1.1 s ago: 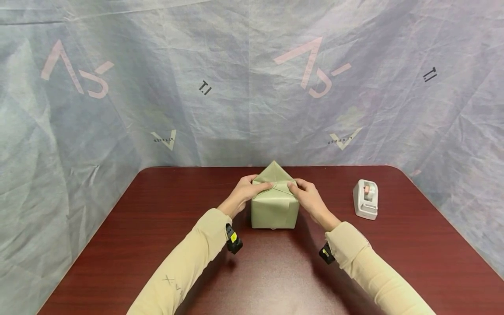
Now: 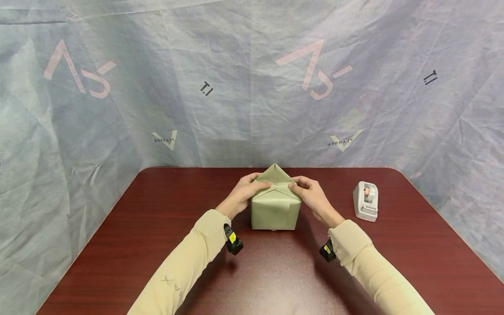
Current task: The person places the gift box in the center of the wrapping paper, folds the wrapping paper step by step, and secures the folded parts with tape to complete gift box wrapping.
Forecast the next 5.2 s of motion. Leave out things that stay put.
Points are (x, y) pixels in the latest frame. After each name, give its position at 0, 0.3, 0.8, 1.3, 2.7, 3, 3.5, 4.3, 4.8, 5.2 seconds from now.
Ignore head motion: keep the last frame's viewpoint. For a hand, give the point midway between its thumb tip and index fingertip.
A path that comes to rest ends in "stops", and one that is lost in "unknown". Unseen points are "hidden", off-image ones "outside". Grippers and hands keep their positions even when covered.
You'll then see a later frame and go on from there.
left hand: (271, 180) (267, 180) (266, 180) (264, 181) (269, 190) (271, 187) (272, 187) (274, 202) unknown
right hand: (288, 184) (288, 184) (290, 182) (289, 182) (285, 185) (285, 187) (288, 191) (302, 184) (349, 188) (374, 201)

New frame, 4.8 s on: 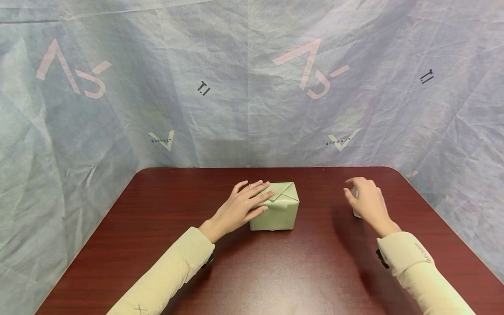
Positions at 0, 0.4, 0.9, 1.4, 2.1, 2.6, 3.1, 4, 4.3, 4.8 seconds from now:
right hand: (347, 187) (372, 200) (371, 211) (368, 208) (366, 208) (373, 202) (372, 205) (370, 204) (372, 204) (373, 211)

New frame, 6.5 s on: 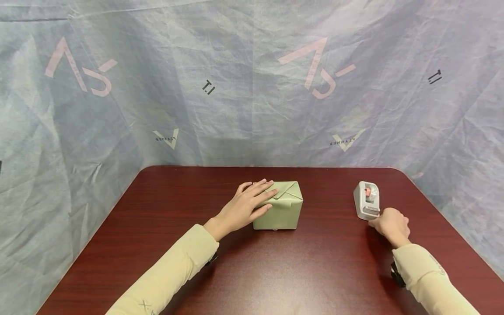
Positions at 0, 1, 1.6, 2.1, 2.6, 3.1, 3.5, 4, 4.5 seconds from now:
piece of clear tape: hidden (355, 192) (323, 193) (303, 191) (289, 193) (280, 193) (278, 194) stops

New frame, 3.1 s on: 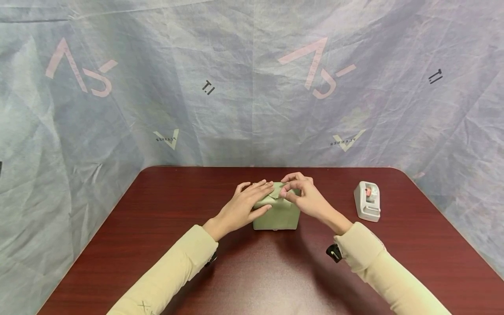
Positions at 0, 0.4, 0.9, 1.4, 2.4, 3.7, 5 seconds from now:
right hand: (281, 195) (279, 195) (278, 198) (277, 197) (279, 201) (283, 185) (294, 196)

